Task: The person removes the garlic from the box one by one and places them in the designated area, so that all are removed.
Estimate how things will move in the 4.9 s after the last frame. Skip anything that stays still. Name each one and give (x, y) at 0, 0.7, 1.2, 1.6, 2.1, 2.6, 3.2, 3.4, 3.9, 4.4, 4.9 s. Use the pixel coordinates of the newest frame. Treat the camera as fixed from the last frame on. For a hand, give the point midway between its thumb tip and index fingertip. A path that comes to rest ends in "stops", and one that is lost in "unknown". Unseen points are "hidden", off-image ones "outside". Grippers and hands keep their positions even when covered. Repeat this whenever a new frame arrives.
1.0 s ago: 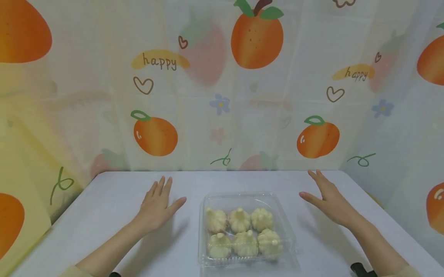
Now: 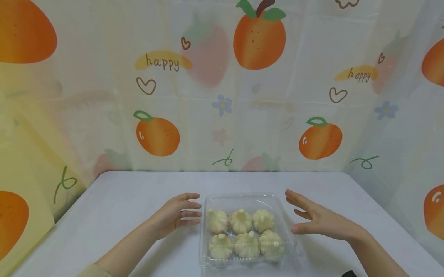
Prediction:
left hand: (195, 198) (201, 207) stops
right hand: (283, 206) (280, 219) (280, 225) (278, 225) (277, 225) (277, 225) (276, 225) (277, 226) (276, 227) (279, 227) (279, 229)

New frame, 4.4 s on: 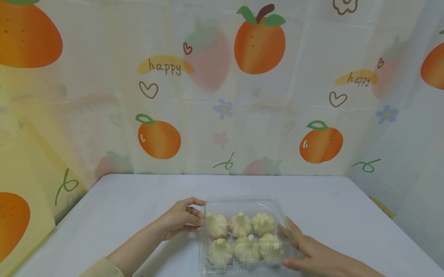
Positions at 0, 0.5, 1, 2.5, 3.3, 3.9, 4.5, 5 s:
right hand: (279, 231) (280, 233) (280, 233) (281, 238) stops

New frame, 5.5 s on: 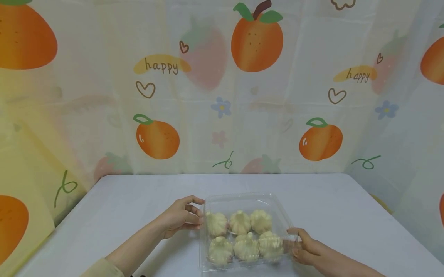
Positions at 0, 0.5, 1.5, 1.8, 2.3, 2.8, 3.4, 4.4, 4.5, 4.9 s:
right hand: (284, 237) (288, 215) (268, 188) (265, 191) (260, 190) (261, 192) (265, 220) (265, 243) (265, 245) (265, 249)

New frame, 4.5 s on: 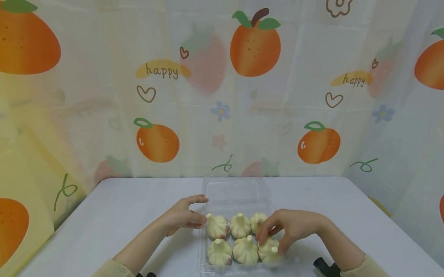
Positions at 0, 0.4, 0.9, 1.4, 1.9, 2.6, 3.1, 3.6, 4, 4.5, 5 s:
white garlic bulb: (270, 251) (270, 251) (270, 252) (270, 250) (272, 245) (273, 224) (276, 204) (281, 192) (288, 185) (294, 184) (298, 187)
right hand: (264, 247) (264, 251) (261, 247) (261, 244) (264, 238) (266, 215) (270, 197) (278, 184) (284, 178) (289, 176) (292, 178)

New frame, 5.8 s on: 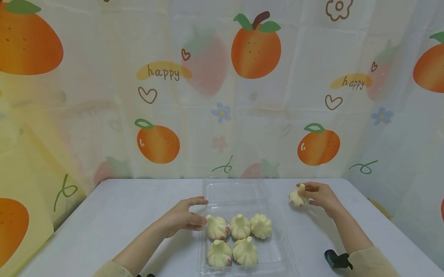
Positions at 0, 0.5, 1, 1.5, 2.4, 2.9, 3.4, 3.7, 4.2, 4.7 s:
right hand: (293, 189) (293, 192) (293, 194) (293, 193) (292, 186) (284, 176) (267, 185) (261, 192) (251, 209) (247, 219)

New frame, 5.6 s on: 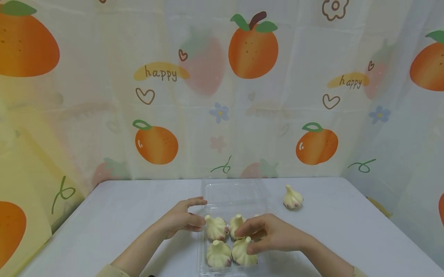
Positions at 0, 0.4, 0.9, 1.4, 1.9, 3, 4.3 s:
white garlic bulb: (243, 252) (243, 252) (245, 252) (246, 253) (245, 252) (249, 242) (265, 205)
right hand: (238, 242) (237, 246) (239, 250) (239, 249) (239, 248) (245, 235) (262, 199)

